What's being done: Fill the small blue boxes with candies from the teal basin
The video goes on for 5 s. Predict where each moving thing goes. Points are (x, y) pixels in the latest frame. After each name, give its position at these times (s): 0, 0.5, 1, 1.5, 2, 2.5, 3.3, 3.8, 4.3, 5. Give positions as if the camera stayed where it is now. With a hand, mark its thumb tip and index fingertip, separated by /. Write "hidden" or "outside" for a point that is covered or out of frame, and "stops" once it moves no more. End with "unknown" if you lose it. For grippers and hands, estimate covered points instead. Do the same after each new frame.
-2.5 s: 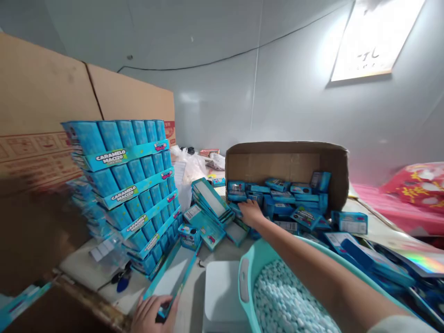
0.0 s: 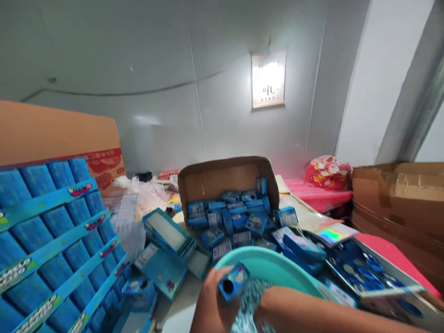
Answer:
small blue candy box: (234, 281) (238, 303) (246, 322) (246, 310) (246, 313) (245, 310) (246, 311) (250, 309) (256, 316) (255, 310)
handful of blue-white candies: hidden (248, 271) (248, 278) (246, 272) (239, 278) (235, 286) (243, 297) (249, 306) hidden hidden
left hand: (236, 297)/(233, 269) (246, 311)/(243, 287) (260, 316)/(259, 304) (262, 322)/(254, 292) (259, 327)/(252, 295) (259, 325)/(251, 300) (259, 325)/(249, 299) (259, 322)/(257, 297) (260, 326)/(269, 305) (259, 323)/(267, 309)
right hand: outside (233, 272)/(239, 267) (238, 260)/(247, 260) (231, 269)/(240, 267) (230, 273)/(240, 276) (235, 267)/(243, 287) (236, 268)/(230, 307) unknown

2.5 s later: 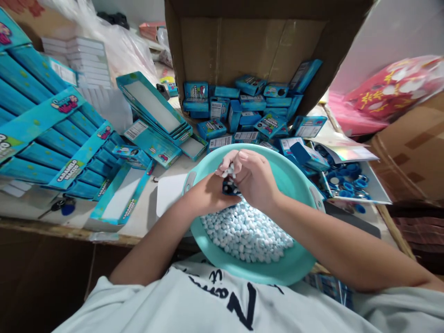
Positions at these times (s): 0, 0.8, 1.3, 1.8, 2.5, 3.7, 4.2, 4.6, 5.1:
small blue candy box: (230, 187) (231, 188) (235, 188) (240, 193) (241, 189) (239, 189) (237, 187) (234, 181) (223, 169)
handful of blue-white candies: (230, 171) (240, 182) (235, 186) hidden hidden hidden hidden hidden hidden
left hand: (239, 198)/(238, 182) (240, 197)/(236, 181) (241, 196)/(245, 182) (241, 198)/(256, 188) (241, 197)/(252, 190) (239, 197)/(244, 185) (239, 195)/(242, 191) (235, 186)/(237, 182) (226, 175)/(224, 158)
right hand: (238, 154)/(241, 173) (242, 153)/(219, 186) unknown

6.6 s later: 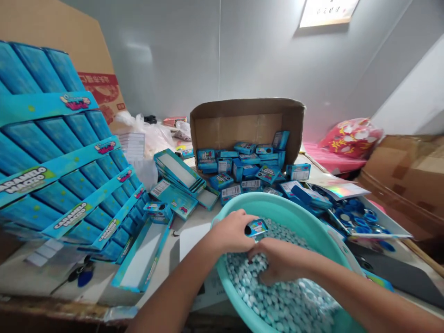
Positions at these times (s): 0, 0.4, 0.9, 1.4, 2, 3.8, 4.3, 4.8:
small blue candy box: (256, 228) (252, 229) (253, 231) (248, 232) (248, 231) (254, 230) (251, 230) (246, 229)
handful of blue-white candies: hidden (278, 230) (263, 215) (255, 223) (256, 224) (257, 229) (253, 229) hidden
left hand: (251, 243)/(261, 219) (249, 240)/(263, 215) (253, 247)/(262, 238) (258, 244)/(254, 232) (259, 244)/(257, 230) (261, 240)/(256, 226) (255, 241)/(259, 217) (253, 240)/(258, 230)
right hand: (266, 278)/(249, 263) (264, 235)/(268, 227) (255, 200)/(261, 199) (250, 200)/(254, 206) (254, 206)/(258, 210) (251, 210)/(254, 215) (261, 225)/(258, 230) unknown

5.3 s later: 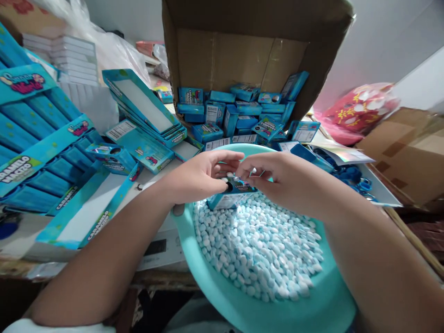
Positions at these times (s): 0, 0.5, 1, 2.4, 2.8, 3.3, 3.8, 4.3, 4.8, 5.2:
small blue candy box: (230, 192) (230, 194) (234, 195) (232, 192) (223, 193) (228, 187) (227, 187) (228, 185) (230, 183) (237, 184)
handful of blue-white candies: hidden hidden hidden (271, 168) (242, 166) (243, 168) (242, 172) (234, 176) (233, 178) (233, 182)
left hand: (229, 191)/(254, 162) (228, 171)/(231, 138) (224, 179)/(241, 153) (237, 177)/(245, 166) (238, 151)/(239, 174) (239, 205)/(249, 159) (237, 201)/(249, 161) (237, 201)/(247, 167) (236, 197)/(253, 166) (242, 199)/(248, 175)
right hand: (250, 177)/(238, 182) (244, 178)/(222, 180) (259, 172)/(233, 170) (266, 133)/(259, 150) (245, 128)/(240, 148) (248, 123)/(241, 150) (259, 119)/(251, 158) (263, 115)/(251, 161) (252, 118)/(248, 167) (249, 140)/(247, 159)

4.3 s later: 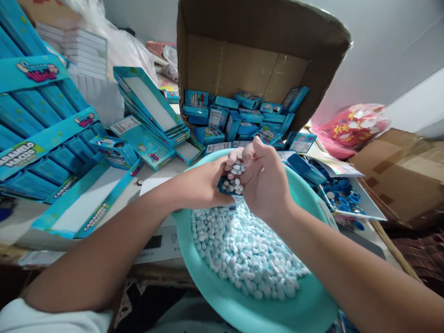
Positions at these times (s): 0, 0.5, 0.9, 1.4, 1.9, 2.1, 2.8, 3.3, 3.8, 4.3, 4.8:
small blue candy box: (228, 186) (229, 184) (236, 186) (235, 186) (228, 196) (234, 194) (227, 196) stops
handful of blue-white candies: (235, 177) (234, 178) (232, 183) (232, 184) (235, 186) (236, 186) hidden hidden hidden hidden hidden
left hand: (235, 201)/(247, 170) (234, 198)/(253, 169) (241, 200)/(247, 178) (242, 195)/(244, 173) (236, 188)/(246, 173) (234, 187)/(245, 171) (235, 179)/(237, 177) (229, 177)/(235, 160) (229, 179)/(237, 162) (231, 179)/(239, 163) (229, 182)/(243, 165)
right hand: (267, 123)/(252, 165) (257, 125)/(249, 170) (253, 144)/(249, 162) (245, 181)/(246, 180) (235, 193)/(236, 186) (237, 201)/(236, 187) (243, 191)/(235, 186) (237, 191)/(232, 187) (238, 186)/(236, 185) (236, 184)/(233, 184) (232, 183)/(233, 176)

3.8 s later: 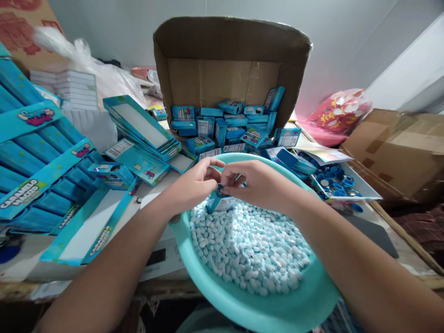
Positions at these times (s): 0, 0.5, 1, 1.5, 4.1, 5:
small blue candy box: (219, 200) (219, 199) (221, 198) (221, 198) (227, 196) (211, 166)
left hand: (219, 184)/(225, 167) (221, 183)/(227, 167) (219, 187)/(230, 169) (219, 188)/(233, 170) (225, 219)/(241, 182) (202, 146)/(200, 132)
right hand: (228, 189)/(226, 188) (226, 187)/(223, 188) (223, 187)/(223, 181) (222, 190)/(221, 187) (236, 227)/(231, 229) (255, 141)/(270, 112)

